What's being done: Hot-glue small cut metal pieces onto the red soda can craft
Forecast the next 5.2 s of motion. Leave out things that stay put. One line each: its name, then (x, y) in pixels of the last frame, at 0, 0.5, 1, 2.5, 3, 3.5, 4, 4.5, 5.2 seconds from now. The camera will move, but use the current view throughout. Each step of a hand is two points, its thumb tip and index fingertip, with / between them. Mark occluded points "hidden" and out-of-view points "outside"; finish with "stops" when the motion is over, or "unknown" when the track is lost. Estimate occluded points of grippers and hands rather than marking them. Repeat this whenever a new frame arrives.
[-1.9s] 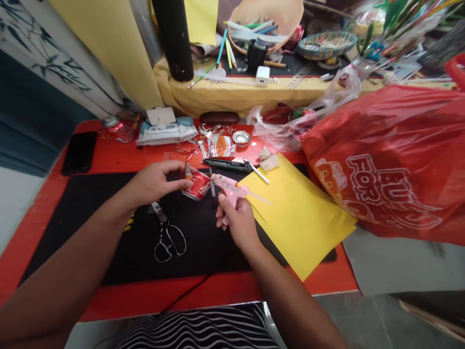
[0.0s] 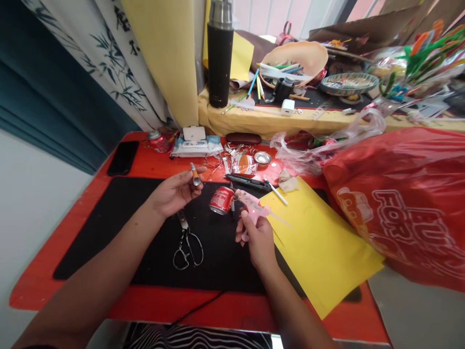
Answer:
pink hot glue gun: (252, 207) (232, 203) (188, 217) (172, 220) stops
metal scissors: (186, 236) (186, 236) (186, 236) (184, 226) (185, 227) (174, 235) (178, 233) (185, 218) (194, 220)
small rolled orange and silver metal cone: (195, 175) (190, 176) (159, 169) (174, 178) (173, 179) (167, 176) (162, 173) (158, 172) (172, 175)
left hand: (195, 173)/(202, 169) (190, 175)/(196, 169) (159, 165)/(166, 159) (174, 177)/(181, 172) (173, 179)/(181, 173) (168, 176)/(175, 170) (162, 170)/(166, 166) (160, 167)/(161, 165) (170, 174)/(171, 168)
right hand: (239, 208)/(238, 226) (229, 214)/(227, 225) (205, 227)/(203, 208) (178, 255)/(179, 244) (186, 254)/(183, 242) (169, 255)/(170, 235) (159, 254)/(175, 235) (175, 238)/(187, 221) (186, 237)/(194, 222)

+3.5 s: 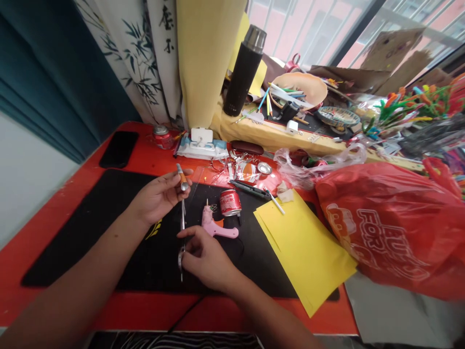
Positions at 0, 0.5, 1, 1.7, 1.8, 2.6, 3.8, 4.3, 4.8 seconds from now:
metal scissors: (182, 238) (191, 236) (207, 222) (213, 224) (218, 223) (222, 227) (219, 234) stops
small rolled orange and silver metal cone: (182, 177) (175, 173) (173, 172) (183, 176) (174, 170) (184, 172) (196, 180) stops
left hand: (184, 177)/(189, 172) (175, 170)/(179, 166) (175, 168)/(176, 165) (180, 175)/(183, 169) (174, 168)/(177, 163) (185, 165)/(185, 168) (195, 170)/(193, 174) (193, 173)/(194, 174) (191, 174)/(194, 173)
right hand: (176, 258)/(177, 238) (173, 257)/(184, 238) (201, 242)/(202, 225) (209, 241)/(209, 226) (213, 239)/(212, 225) (223, 251)/(218, 231) (204, 268)/(213, 224) stops

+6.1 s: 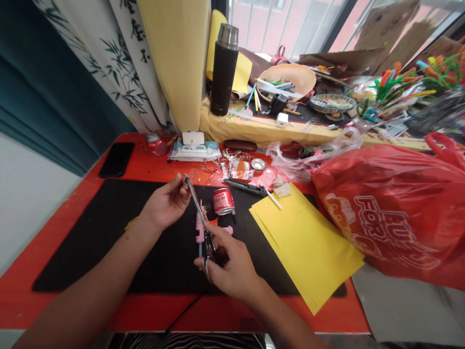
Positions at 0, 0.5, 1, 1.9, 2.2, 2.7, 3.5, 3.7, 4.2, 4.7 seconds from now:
left hand: (179, 179)/(182, 177) (179, 179)/(182, 176) (180, 180)/(184, 176) (181, 183)/(185, 180) (183, 183)/(188, 180) (183, 177)/(194, 174) (190, 188)/(179, 166) (193, 187)/(189, 174) (192, 182)/(195, 180) (193, 186)/(196, 183)
right hand: (194, 262)/(200, 225) (197, 259)/(200, 226) (200, 255)/(200, 226) (202, 258)/(200, 227) (203, 257)/(202, 226) (203, 255)/(204, 224) (203, 252)/(204, 223) (201, 256)/(202, 224) (200, 258)/(203, 223) (203, 256)/(203, 225)

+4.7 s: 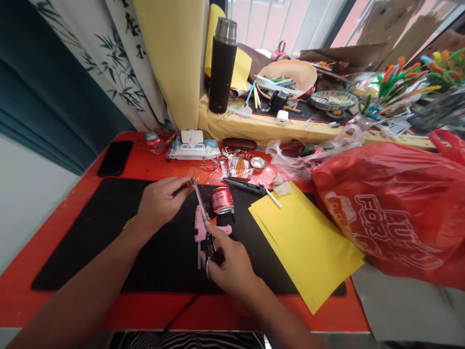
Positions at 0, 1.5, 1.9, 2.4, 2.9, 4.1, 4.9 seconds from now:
metal scissors: (207, 229) (205, 226) (180, 227) (174, 229) (171, 244) stops
small rolled orange and silver metal cone: (191, 182) (179, 180) (172, 182) (183, 193) (195, 204) (211, 205) (210, 199)
left hand: (192, 185)/(194, 182) (188, 188)/(185, 185) (179, 186)/(178, 182) (186, 191)/(187, 192) (190, 197)/(195, 199) (212, 211)/(215, 198) (215, 199)/(212, 200)
right hand: (202, 255)/(202, 224) (197, 252)/(200, 220) (174, 260)/(179, 226) (167, 262)/(173, 245) (198, 223)/(197, 214) (218, 214)/(217, 208) (231, 207)/(231, 203)

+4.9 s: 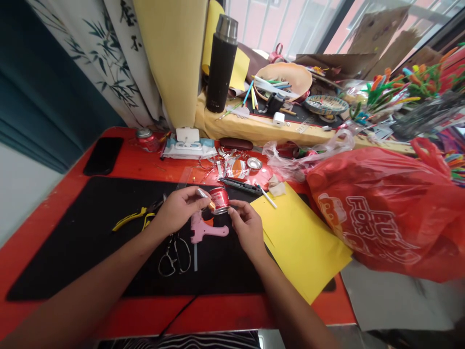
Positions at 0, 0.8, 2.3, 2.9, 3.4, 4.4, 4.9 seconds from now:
pink hot glue gun: (202, 228) (202, 228) (197, 226) (199, 224) (217, 220) (250, 205) (236, 201)
small rolled orange and silver metal cone: (207, 200) (211, 189) (204, 193) (167, 180) (202, 226) (206, 206) (202, 205)
left hand: (213, 199)/(209, 201) (217, 189)/(214, 192) (210, 195)/(207, 197) (169, 178)/(171, 183) (208, 228)/(207, 226) (209, 200)/(210, 203) (206, 199)/(208, 192)
right hand: (229, 207)/(228, 204) (219, 205)/(220, 199) (206, 231)/(201, 217) (206, 234)/(202, 221) (213, 225)/(214, 212) (233, 204)/(233, 197) (218, 202)/(219, 195)

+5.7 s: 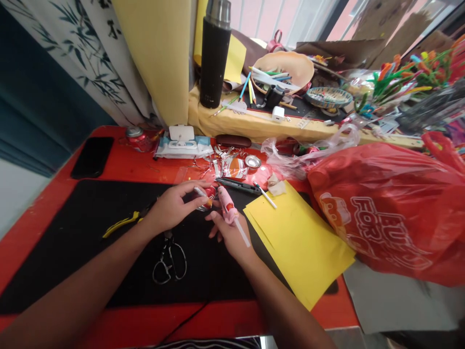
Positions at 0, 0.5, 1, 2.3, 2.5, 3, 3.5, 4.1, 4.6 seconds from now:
pink hot glue gun: (228, 207) (237, 203) (234, 205) (228, 212) (229, 212) stops
left hand: (210, 197)/(212, 188) (205, 198)/(207, 190) (201, 196)/(191, 198) (207, 198)/(198, 199) stops
right hand: (210, 210)/(210, 202) (216, 205)/(220, 192) (215, 207)/(217, 198) (210, 216)/(211, 206) (212, 219)/(211, 207) (214, 218)/(212, 210) (216, 216)/(213, 216) stops

